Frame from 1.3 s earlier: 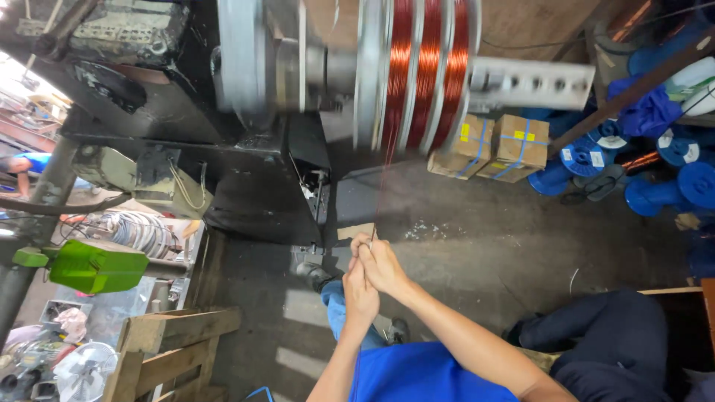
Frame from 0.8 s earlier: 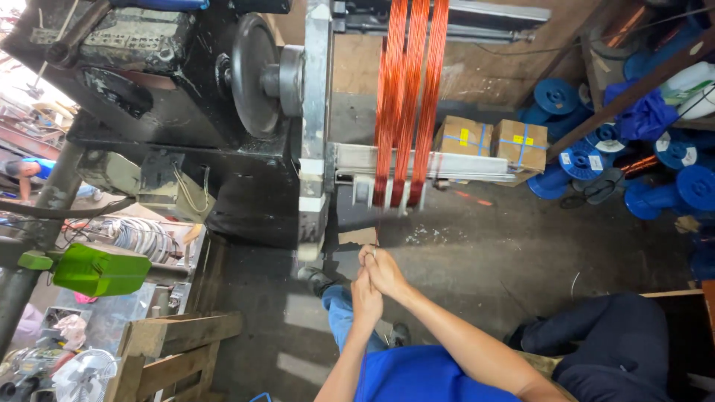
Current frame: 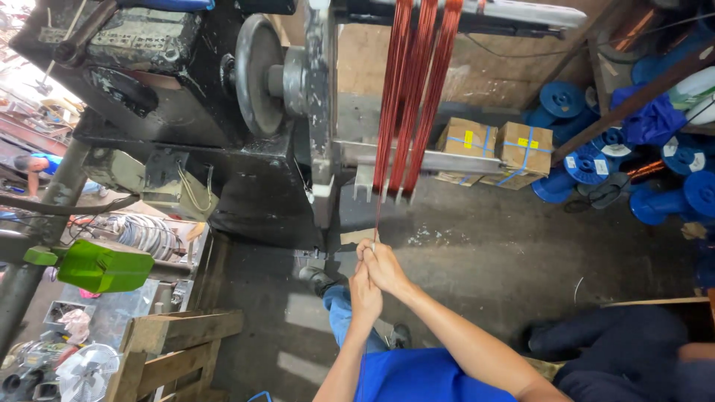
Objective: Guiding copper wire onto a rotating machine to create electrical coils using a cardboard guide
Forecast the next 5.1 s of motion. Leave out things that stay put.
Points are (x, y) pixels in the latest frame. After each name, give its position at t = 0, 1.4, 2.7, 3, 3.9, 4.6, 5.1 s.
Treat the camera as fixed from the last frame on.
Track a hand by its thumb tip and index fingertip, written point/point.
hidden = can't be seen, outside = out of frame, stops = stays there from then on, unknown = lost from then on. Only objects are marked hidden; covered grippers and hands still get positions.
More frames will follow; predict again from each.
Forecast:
copper wire strand: (378, 217) (378, 219) (380, 211) (375, 229) (367, 228) (358, 211) (319, 202)
left hand: (371, 267)/(379, 252) (371, 268)/(377, 254) (377, 262)/(382, 254) (372, 285)/(375, 276) (371, 320)/(374, 312) (352, 335)/(362, 327) (336, 343)/(347, 332)
right hand: (365, 251)/(356, 259) (366, 251)/(357, 259) (371, 252)/(363, 257) (368, 273)/(360, 284) (368, 266)/(358, 269) (378, 128)/(357, 129) (324, 94)/(305, 100)

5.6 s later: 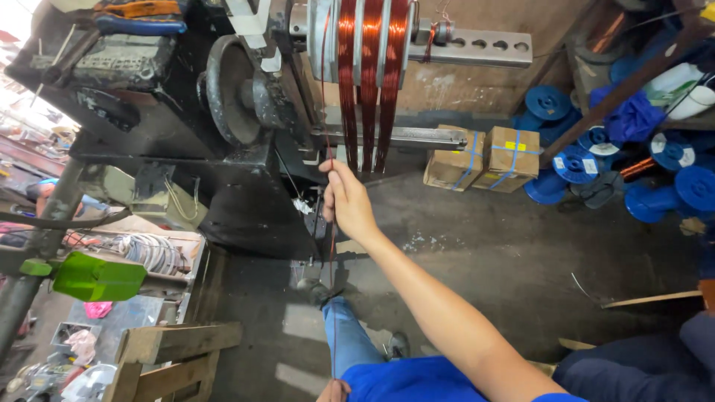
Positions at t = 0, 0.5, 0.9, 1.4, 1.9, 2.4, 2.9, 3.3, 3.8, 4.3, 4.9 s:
copper wire strand: (333, 240) (324, 185) (335, 183) (332, 212) (326, 216) (338, 211) (336, 297) (351, 290) (350, 195) (345, 205) (340, 214)
small white guide tube: hidden (333, 249) (347, 254) (343, 281) (330, 294) (336, 300) (333, 243) (345, 239) (342, 271) (348, 288) (340, 287)
left hand: (337, 377)/(350, 385) (343, 303)/(353, 319) (350, 278)/(356, 273) (339, 292)/(347, 296) (334, 304)/(336, 301) (330, 370)/(340, 375) (341, 357)/(349, 363) (352, 353)/(357, 343) (347, 296)/(356, 297) (351, 306)/(357, 300) (345, 305)/(350, 320)
right hand: (334, 174)/(320, 171) (331, 209)/(323, 213) (343, 210)/(334, 213) (338, 248)/(330, 252) (329, 254)/(321, 259) (335, 245)/(327, 249) (332, 183)/(324, 185) (343, 182)/(336, 182) (345, 222)/(334, 230) (343, 245)/(335, 247) (335, 253)/(327, 262)

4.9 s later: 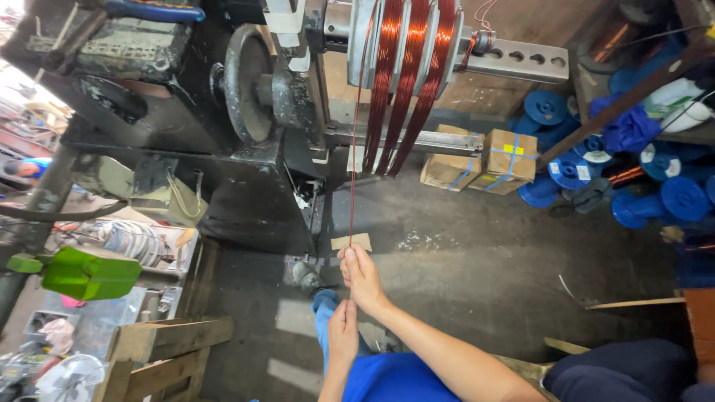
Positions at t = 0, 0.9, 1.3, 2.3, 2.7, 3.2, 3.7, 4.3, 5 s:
copper wire strand: (352, 210) (351, 208) (350, 206) (347, 196) (344, 193) (345, 192) (348, 191) (352, 212) (346, 199)
small white guide tube: (352, 285) (344, 279) (342, 273) (343, 227) (343, 237) (345, 229) (347, 226) (349, 243) (342, 231)
left hand: (352, 302)/(356, 316) (345, 288)/(347, 303) (343, 280)/(348, 293) (345, 278)/(352, 264) (341, 281)/(351, 280) (343, 274)/(354, 267) (345, 272)/(351, 282) (346, 287)/(348, 292) (338, 280)/(344, 270)
right hand: (348, 250)/(339, 259) (346, 235)/(337, 244) (344, 230)/(334, 240) (336, 229)/(326, 237) (337, 235)/(326, 232) (342, 239)/(327, 235) (344, 237)/(332, 239) (348, 247)/(338, 254) (338, 229)/(329, 244)

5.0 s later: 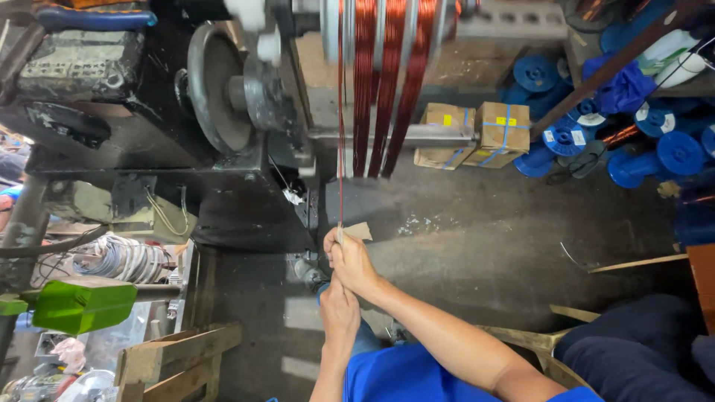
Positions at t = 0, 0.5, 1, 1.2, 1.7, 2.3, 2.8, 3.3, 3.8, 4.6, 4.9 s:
copper wire strand: (341, 201) (347, 219) (349, 232) (350, 213) (351, 223) (352, 229) (352, 222) (346, 204) (353, 201) (351, 205) (354, 235)
small white guide tube: (340, 237) (342, 246) (346, 256) (346, 251) (347, 246) (345, 255) (350, 241) (343, 233) (348, 246) (345, 242) (348, 258)
left hand: (341, 285)/(346, 273) (349, 287)/(348, 268) (351, 296)/(359, 291) (352, 287)/(352, 270) (352, 284)/(355, 277) (353, 290)/(356, 278) (353, 284)/(358, 277) (344, 280)/(353, 276) (353, 288)/(356, 275) (346, 283)/(352, 274) (352, 295)/(353, 277)
right hand: (335, 235)/(328, 252) (342, 254)/(336, 259) (347, 263)/(342, 268) (344, 257)/(337, 261) (344, 253)/(338, 256) (345, 262)/(340, 263) (346, 254)/(339, 257) (338, 252)/(333, 256) (344, 262)/(337, 265) (339, 258)/(334, 262) (346, 268)/(341, 271)

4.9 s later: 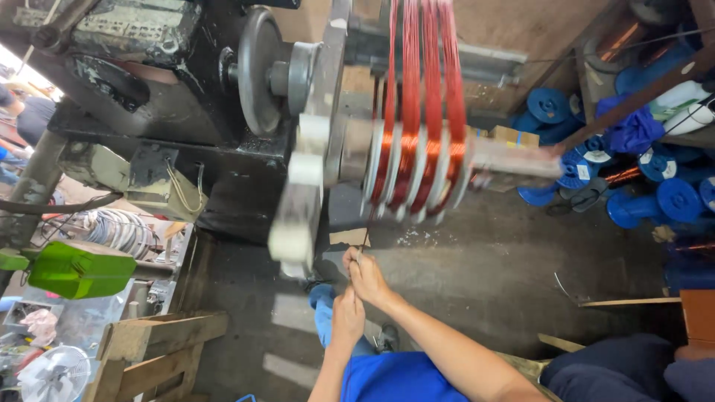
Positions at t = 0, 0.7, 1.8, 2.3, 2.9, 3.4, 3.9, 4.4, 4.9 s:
copper wire strand: (365, 234) (366, 231) (364, 205) (370, 208) (364, 230) (368, 205) (370, 210) (365, 239) (367, 214)
small white guide tube: (359, 256) (358, 254) (360, 232) (360, 246) (359, 250) (362, 238) (358, 251) (361, 261) (357, 249)
left hand: (355, 294)/(359, 277) (355, 290)/(355, 270) (353, 277)/(359, 261) (356, 286)/(363, 281) (357, 288)/(363, 283) (357, 280)/(365, 271) (355, 289)/(359, 271) (358, 299)/(363, 285) (350, 291)/(356, 271)
right hand: (355, 265)/(349, 268) (353, 264)/(347, 266) (353, 248)/(348, 254) (353, 260)/(348, 266) (354, 262)/(349, 268) (354, 254)/(350, 259) (351, 265)/(347, 271) (356, 273)/(350, 279) (350, 258)/(343, 268)

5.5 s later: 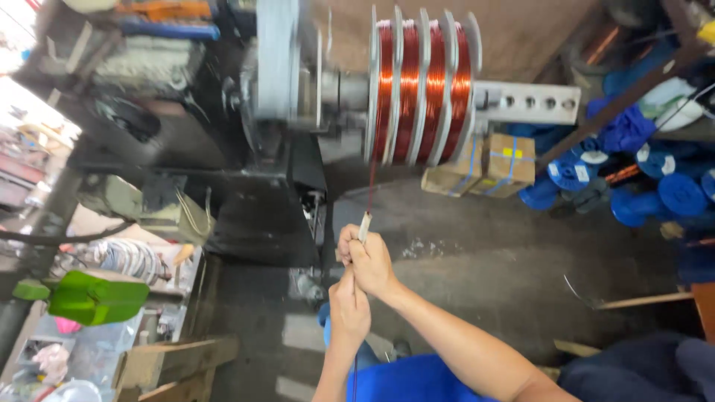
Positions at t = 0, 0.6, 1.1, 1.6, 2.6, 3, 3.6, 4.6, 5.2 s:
copper wire strand: (371, 190) (367, 248) (368, 214) (372, 202) (370, 218) (369, 224) (369, 243) (367, 222) (371, 221)
small white guide tube: (364, 227) (363, 270) (366, 240) (363, 242) (366, 243) (364, 261) (363, 267) (360, 264) (365, 258)
left hand: (356, 279)/(366, 273) (362, 311)/(368, 306) (364, 283)/(371, 284) (360, 288)/(368, 280) (363, 292)/(371, 290) (360, 303)/(369, 288) (363, 307)/(370, 293) (359, 306)/(364, 287) (362, 301)/(365, 282)
right hand: (351, 249)/(349, 256) (358, 285)/(352, 291) (358, 257)/(353, 265) (354, 259)/(349, 268) (357, 262)/(353, 268) (356, 275)/(351, 281) (358, 278)/(354, 284) (355, 279)/(350, 285) (357, 272)/(353, 280)

